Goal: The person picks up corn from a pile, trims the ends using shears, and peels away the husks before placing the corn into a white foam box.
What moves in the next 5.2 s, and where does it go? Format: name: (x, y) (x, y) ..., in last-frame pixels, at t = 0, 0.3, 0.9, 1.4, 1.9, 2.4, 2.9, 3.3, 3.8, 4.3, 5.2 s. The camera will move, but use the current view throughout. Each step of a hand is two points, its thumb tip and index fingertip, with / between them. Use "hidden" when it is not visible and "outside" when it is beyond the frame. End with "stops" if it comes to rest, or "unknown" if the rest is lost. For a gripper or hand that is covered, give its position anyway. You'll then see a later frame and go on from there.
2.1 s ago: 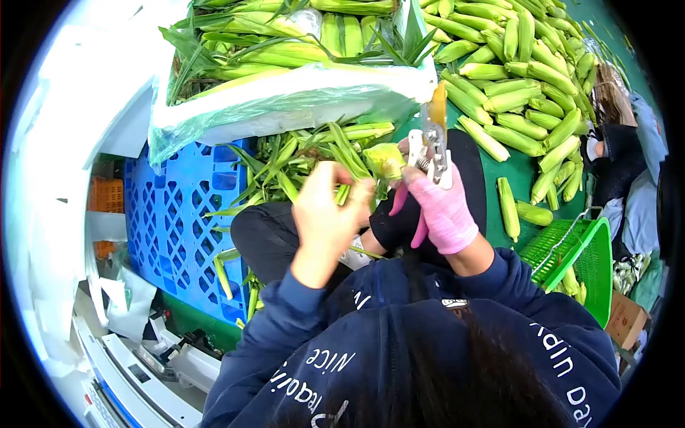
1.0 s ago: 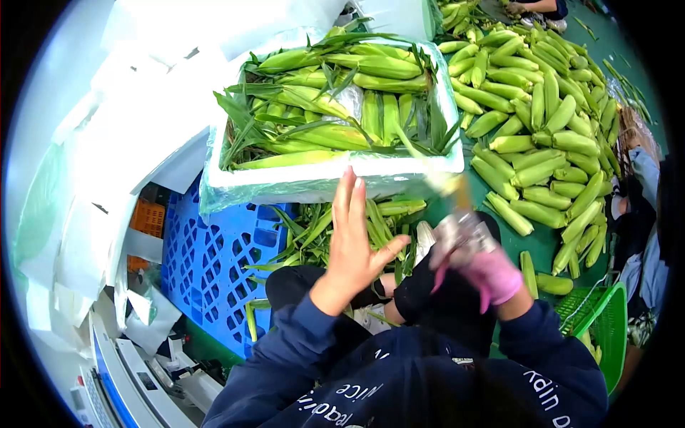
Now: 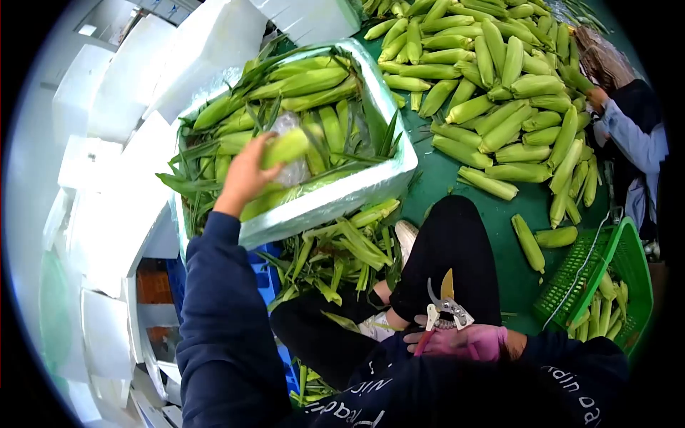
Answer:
pink-handled pruning shears: (444, 310) (396, 291) (351, 318) (353, 297) (350, 286) (326, 349) (346, 322) (336, 319) (352, 318) (341, 310) (373, 289)
ear of corn with brown silk: (284, 149) (247, 262) (312, 350) (287, 328) (293, 331) (247, 332) (273, 330) (283, 336) (291, 321) (292, 324) (347, 304)
left hand: (280, 164)/(272, 130) (220, 260)/(259, 250) (303, 367)/(327, 337) (281, 331)/(289, 308) (269, 323)/(293, 303) (244, 334)/(237, 314) (270, 332)/(267, 314) (285, 333)/(282, 315) (276, 327)/(289, 308) (279, 327)/(293, 311) (348, 306)/(343, 311)
right hand: (445, 337)/(415, 323) (392, 325)/(375, 297) (360, 337)/(341, 308) (347, 322)/(344, 308) (348, 307)/(345, 292) (322, 375)/(328, 346) (345, 350)/(340, 324) (329, 338)/(335, 325) (353, 335)/(348, 319) (343, 330)/(350, 321) (362, 311)/(360, 294)

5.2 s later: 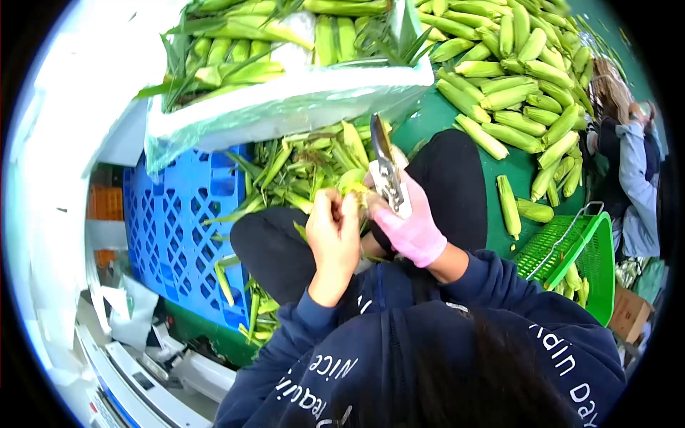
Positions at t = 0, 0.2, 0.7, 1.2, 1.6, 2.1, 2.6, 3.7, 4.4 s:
pink-handled pruning shears: (387, 177) (435, 157) (582, 74) (448, 161) (433, 229) (388, 165) (356, 199) (342, 223) (347, 167)
ear of corn with brown silk: (353, 190) (383, 183) (558, 59) hidden hidden hidden hidden hidden hidden
ear of corn with long stalk: (259, 29) (259, 29) (259, 29) (258, 26) outside (290, 170) (296, 210) (169, 271) (317, 160)
left hand: (351, 196)/(341, 204) (355, 178)/(362, 186) (341, 104)/(349, 100) (249, 36)/(250, 16) outside (307, 190)/(292, 162) (302, 249)/(266, 208) (160, 304)/(157, 269) (275, 170)/(317, 166)
right hand: (370, 202)/(369, 182) (413, 174)/(405, 158) (566, 75)/(562, 74) (438, 172)/(431, 164) (430, 257)/(409, 244) (383, 201)/(380, 150) (365, 225)/(356, 196) (344, 203)/(337, 210) (335, 204)/(328, 175)

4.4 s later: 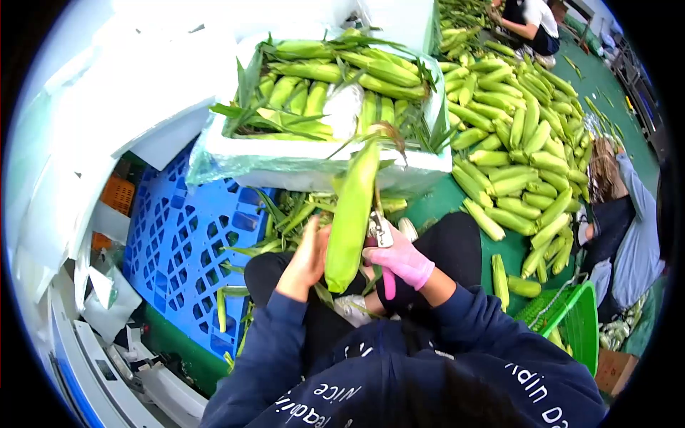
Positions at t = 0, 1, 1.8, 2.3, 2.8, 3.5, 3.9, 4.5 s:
pink-handled pruning shears: (379, 227) (380, 258) (398, 260) (405, 249) (400, 263) (424, 259) (432, 261) (491, 242)
ear of corn with long stalk: (352, 217) (328, 281) (321, 284) (362, 287) (384, 290) (408, 277) (417, 262) (444, 231)
left hand: (319, 216)/(350, 222) (344, 289)/(345, 266) (333, 299)/(330, 269) (372, 307)/(363, 271) (390, 309)/(381, 281) (394, 286)/(380, 276) (407, 268)/(398, 264) (401, 222)/(417, 225)
right hand: (365, 254)/(360, 231) (386, 281)/(387, 276) (387, 276)/(390, 268) (385, 274)/(380, 268) (395, 287)/(389, 280) (419, 282)/(412, 277) (422, 272)/(424, 253) (463, 257)/(460, 245)

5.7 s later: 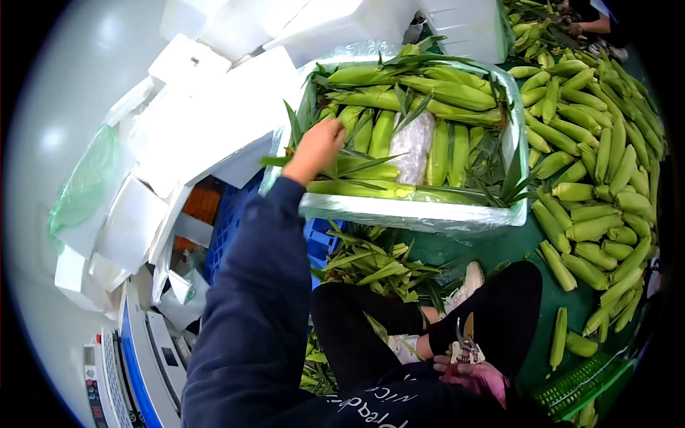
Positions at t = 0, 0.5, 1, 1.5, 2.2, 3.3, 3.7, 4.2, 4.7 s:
pink-handled pruning shears: (464, 348) (467, 336) (435, 323) (424, 331) (447, 307) (393, 338) (401, 350) (397, 370) (389, 351)
ear of green corn: (356, 168) (369, 206) (378, 305) (381, 327) (382, 314) (345, 330) (360, 357) (355, 377) (359, 327)
left hand: (348, 135)/(343, 134) (350, 229)/(344, 198) (372, 337)/(359, 298) (371, 358)/(368, 316) (351, 344)/(348, 323) (328, 314)/(353, 315) (369, 345)/(384, 339) (353, 362)/(384, 364) (363, 339)/(357, 320)
right hand: (458, 366)/(443, 358) (452, 363)/(452, 334) (427, 351)/(431, 307) (413, 351)/(419, 336) (417, 314)/(428, 294) (392, 356)/(395, 324) (398, 366)/(400, 343) (394, 388)/(391, 369) (379, 376)/(378, 355)

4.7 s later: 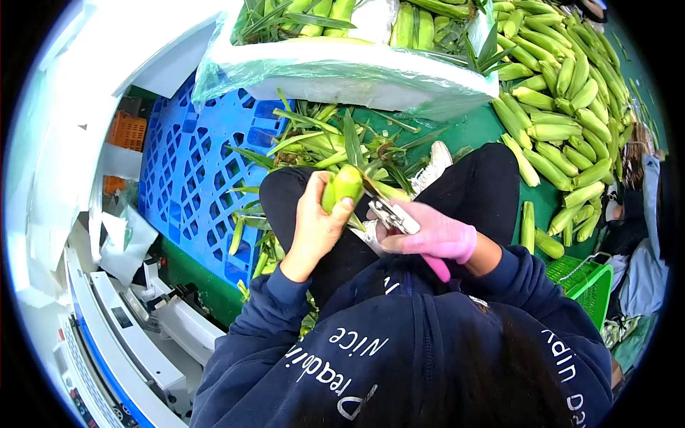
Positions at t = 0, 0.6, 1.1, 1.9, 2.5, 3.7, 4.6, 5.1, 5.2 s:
pink-handled pruning shears: (390, 212) (428, 167) (484, 183) (478, 169) (398, 186) (441, 189) (551, 160) (559, 151) (552, 146)
ear of green corn: (342, 188) (379, 198) (409, 187) hidden hidden hidden hidden hidden hidden
ear of green corn: hidden hidden hidden (344, 30) (332, 202) (354, 196) (444, 162) (448, 169) (423, 169)
left hand: (356, 196)/(338, 181) (397, 224)/(368, 165) (378, 181)/(410, 162) (355, 27)/(345, 5) (306, 168)/(353, 183) (311, 240)/(362, 261) (398, 199)/(390, 154) (421, 215)/(405, 173) (390, 205)/(407, 185)
right hand: (384, 247)/(373, 222) (405, 197)/(400, 183) (450, 202)/(444, 180) (477, 173)/(461, 173) (394, 221)/(390, 195) (437, 220)/(435, 208) (525, 170)/(514, 160) (527, 160)/(522, 152) (521, 148)/(518, 141)

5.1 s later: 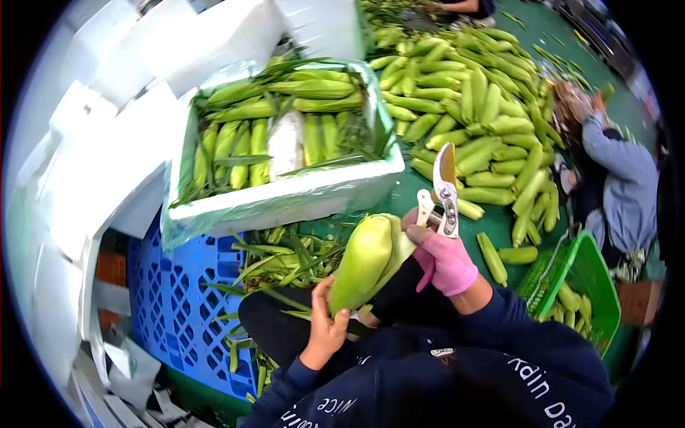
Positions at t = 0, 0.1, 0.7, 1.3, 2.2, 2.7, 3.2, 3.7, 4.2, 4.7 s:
pink-handled pruning shears: (441, 205) (435, 204) (347, 284) (356, 300) (358, 281) (377, 261) (401, 232) (497, 154) (463, 156) (357, 245)
ear of green corn: (362, 262) (345, 268) (312, 299) (311, 313) (327, 321) (348, 298) (372, 245) (446, 170) hidden hidden
ear of green corn: (326, 104) (326, 104) (326, 104) (326, 104) (326, 104) (326, 104) (326, 104) (326, 104) (334, 95) (314, 277)
left hand: (351, 306)/(330, 279) (321, 308)/(336, 286) (268, 314)/(250, 300) (315, 315)/(310, 298) (341, 344)/(326, 301) (354, 316)/(344, 271) (367, 251)/(355, 233) (345, 139)/(348, 134) (333, 107)/(322, 83) (290, 273)/(302, 256)
right hand: (412, 232)/(408, 226) (406, 223)/(404, 217) (334, 317)/(329, 308) (356, 322)/(355, 306) (348, 314)/(344, 306) (376, 286)/(366, 282) (388, 251)/(383, 243) (491, 155)/(485, 144) (450, 169)/(447, 154) (358, 269)/(350, 241)

